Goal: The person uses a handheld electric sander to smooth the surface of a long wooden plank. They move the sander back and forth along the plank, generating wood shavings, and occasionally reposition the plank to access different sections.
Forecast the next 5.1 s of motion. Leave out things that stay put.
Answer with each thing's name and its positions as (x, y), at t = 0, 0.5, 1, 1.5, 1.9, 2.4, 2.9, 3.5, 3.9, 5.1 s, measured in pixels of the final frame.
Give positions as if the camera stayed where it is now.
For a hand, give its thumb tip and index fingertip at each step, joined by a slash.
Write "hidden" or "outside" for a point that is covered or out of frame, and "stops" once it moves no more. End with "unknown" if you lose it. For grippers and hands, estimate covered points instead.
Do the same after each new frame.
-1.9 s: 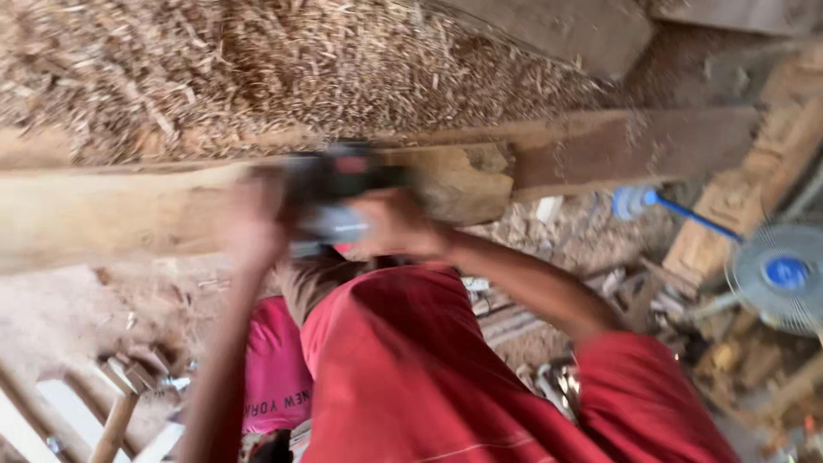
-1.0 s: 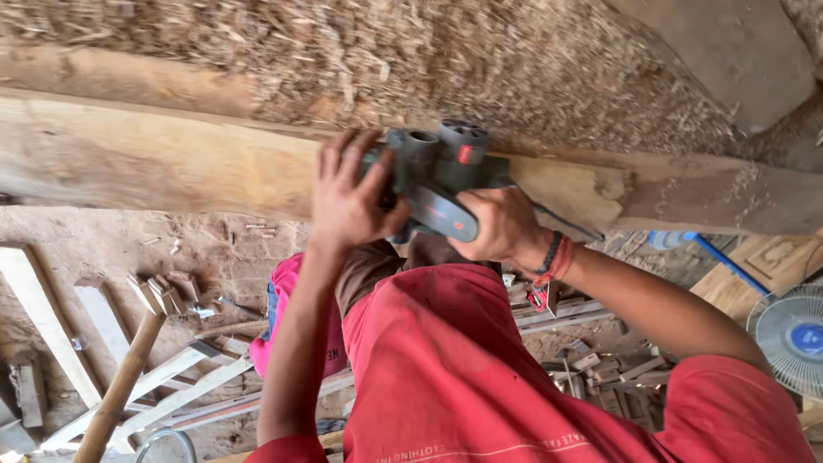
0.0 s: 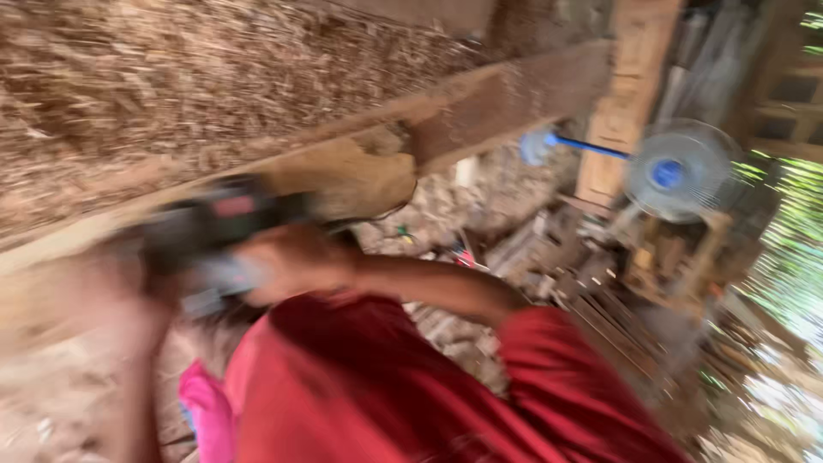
green electric hand planer: (216, 238) (308, 215) outside (154, 274) (328, 219) (134, 297) (341, 205) (516, 74) (497, 45) (506, 53)
long wooden plank with a chipped end: (122, 244) (122, 244) (122, 244) (122, 244) (122, 244) (122, 244) (122, 244) (255, 215) (218, 246) (215, 252)
left hand: (178, 281)/(147, 252) (294, 249)/(266, 211) outside (107, 329)/(66, 301) (310, 245)/(278, 217) (129, 329)/(75, 314) (250, 261)/(220, 275) (320, 211)/(312, 213) (343, 200)/(334, 221) (354, 217)/(304, 241)
right hand: (243, 301)/(236, 268) (349, 252)/(351, 232) outside (187, 340)/(169, 318) (357, 248)/(358, 230) (188, 353)/(166, 323) (362, 231)/(350, 207) (509, 82)/(506, 63) (492, 48)/(496, 46) (440, 179)/(430, 146)

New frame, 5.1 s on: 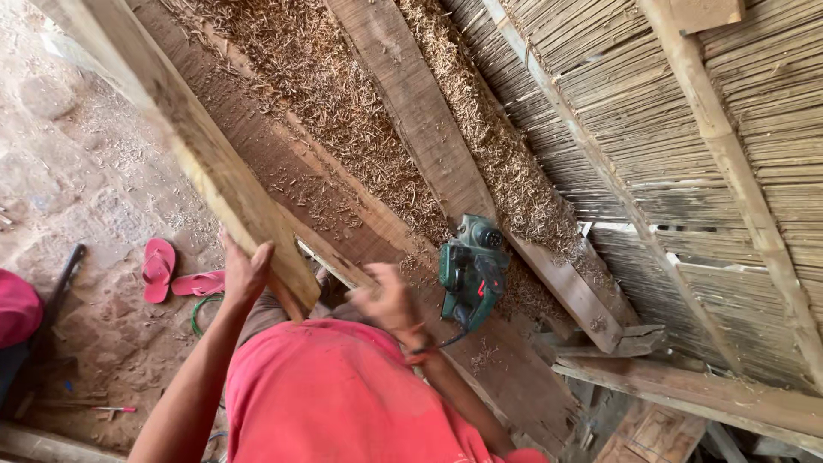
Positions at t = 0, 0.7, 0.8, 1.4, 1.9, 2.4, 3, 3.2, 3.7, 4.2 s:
long wooden plank with a chipped end: (186, 141) (219, 123) (215, 114) (219, 153) (197, 125) (257, 116) (162, 82) (173, 72) (221, 127) (221, 127)
left hand: (275, 236)/(228, 215) (265, 219)/(262, 223) (274, 218)/(289, 229) (290, 219)/(340, 222) (290, 222)/(342, 227) (279, 164)/(291, 169) (244, 152)/(257, 160) (201, 134)/(213, 146) (296, 287)/(293, 284) (326, 299)/(313, 290)
right hand: (356, 292)/(374, 264) (332, 284)/(342, 260) (343, 296)/(356, 274) (366, 357)/(384, 305) (358, 335)/(364, 297) (445, 329)/(434, 318) (429, 260)/(419, 252) (381, 214)/(375, 210) (480, 282)/(502, 282) (466, 279)/(471, 275)

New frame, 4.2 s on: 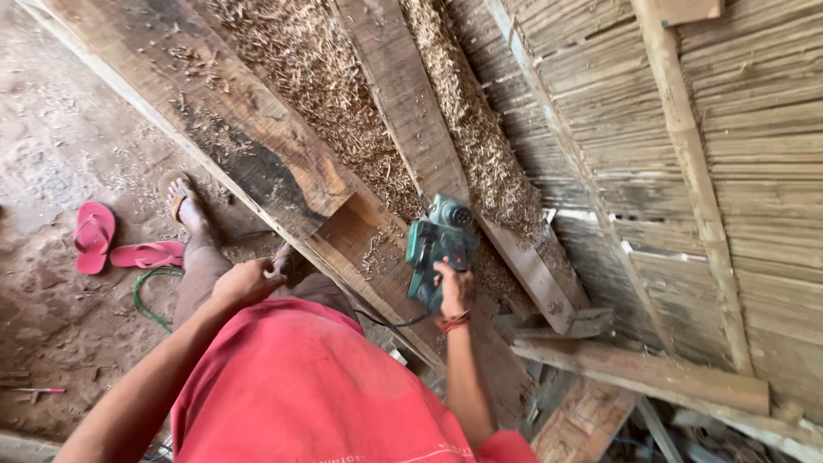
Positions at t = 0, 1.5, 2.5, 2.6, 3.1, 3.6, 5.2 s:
green electric hand planer: (441, 248) (153, 121) (220, 172) (163, 130) (250, 204) (298, 252) (242, 165)
left hand: (293, 272)/(278, 264) (94, 115)/(105, 93) (161, 161)/(182, 146) (89, 118)/(118, 96) (197, 194)/(229, 174) (268, 256)/(288, 231) (244, 165)/(242, 140)
right hand: (436, 257)/(441, 254) (120, 155)/(145, 151) (192, 211)/(206, 206) (110, 150)/(143, 145) (222, 239)/(235, 230) (283, 308)/(300, 292) (255, 214)/(271, 210)

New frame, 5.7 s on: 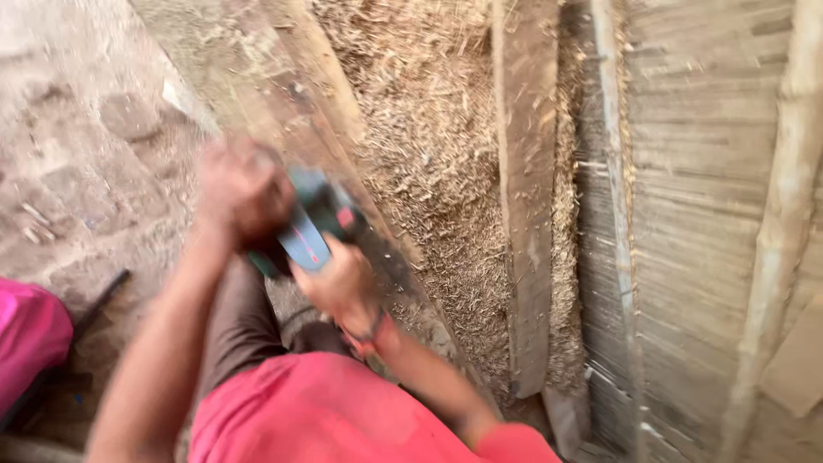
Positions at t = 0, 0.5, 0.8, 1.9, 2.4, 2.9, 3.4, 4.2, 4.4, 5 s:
green electric hand planer: (302, 225) (239, 116) (392, 335) (186, 31) (385, 317) (405, 347) (311, 177) (420, 414) (409, 408) (272, 239)
right hand: (292, 258)/(309, 250) (234, 159)/(252, 138) (389, 369)/(395, 354) (178, 63)/(206, 57) (382, 346)/(391, 329) (403, 377)/(413, 370) (309, 211)/(319, 197) (408, 442)/(419, 427) (401, 442)/(410, 433) (257, 285)/(276, 265)

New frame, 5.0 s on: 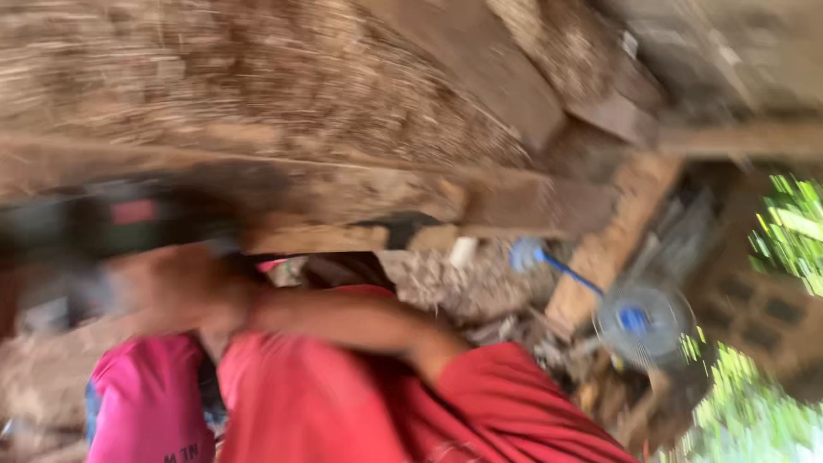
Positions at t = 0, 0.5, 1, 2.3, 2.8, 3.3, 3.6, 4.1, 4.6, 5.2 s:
green electric hand planer: (109, 244) (380, 248) (427, 250) (472, 236) (372, 226) (324, 212) (482, 202) (394, 193) (299, 186) (466, 199)
left hand: (94, 252)/(70, 219) (330, 264)/(342, 230) (413, 267)/(421, 241) (456, 254)/(470, 231) (330, 249)/(338, 218) (274, 220)/(279, 201) (448, 214)/(460, 192) (354, 200)/(357, 181) (241, 199)/(232, 169) (456, 209)/(462, 192)
right hand: (92, 332)/(104, 288) (398, 299)/(399, 278) (437, 290)/(438, 274) (481, 276)/(484, 258) (388, 279)/(392, 261) (368, 259)/(368, 247) (488, 236)/(490, 225) (407, 239)/(417, 221) (342, 225)/(343, 228) (477, 237)/(479, 220)

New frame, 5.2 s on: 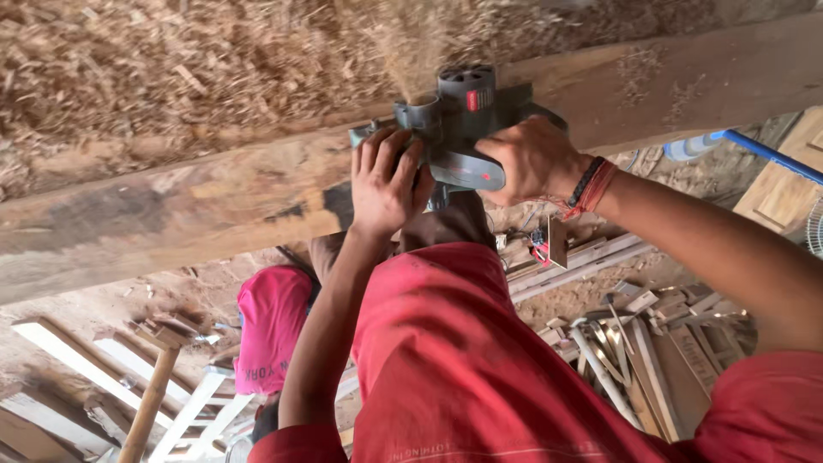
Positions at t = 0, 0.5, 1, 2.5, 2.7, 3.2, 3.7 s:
green electric hand planer: (450, 135) (224, 182) (363, 171) (430, 169) (505, 156) (243, 211) (313, 204)
left hand: (424, 161)/(420, 135) (177, 204)/(153, 185) (304, 193)/(295, 159) (384, 195)/(385, 157) (474, 173)/(486, 132) (187, 211)/(168, 195) (266, 209)/(250, 174)
right hand: (488, 184)/(491, 158) (217, 251)/(228, 227) (382, 241)/(382, 214) (451, 232)/(459, 203) (519, 200)/(524, 181) (247, 287)/(254, 257) (330, 273)/(333, 248)

